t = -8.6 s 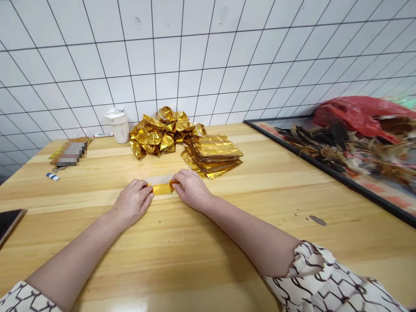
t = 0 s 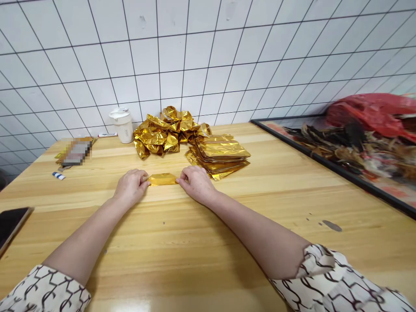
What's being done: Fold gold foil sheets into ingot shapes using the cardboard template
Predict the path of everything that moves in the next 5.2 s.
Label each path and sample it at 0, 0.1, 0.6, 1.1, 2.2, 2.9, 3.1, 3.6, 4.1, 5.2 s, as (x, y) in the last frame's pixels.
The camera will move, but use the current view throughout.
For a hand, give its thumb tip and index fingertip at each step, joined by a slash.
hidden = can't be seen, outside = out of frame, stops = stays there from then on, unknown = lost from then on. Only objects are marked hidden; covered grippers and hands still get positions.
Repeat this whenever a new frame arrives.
left hand: (145, 181)/(148, 179) (146, 180)/(153, 177) (159, 188)/(164, 189) (155, 188)/(153, 193) (174, 208)/(170, 179) (154, 197)/(156, 183) (148, 194)/(151, 189) (143, 195)/(142, 196) (167, 203)/(163, 180) (174, 205)/(167, 178)
right hand: (177, 178)/(181, 182) (176, 178)/(180, 182) (164, 193)/(160, 178) (165, 196)/(163, 181) (161, 196)/(160, 176) (166, 195)/(166, 178) (167, 194)/(165, 179) (167, 194)/(166, 179) (167, 195)/(165, 178) (163, 194)/(164, 176)

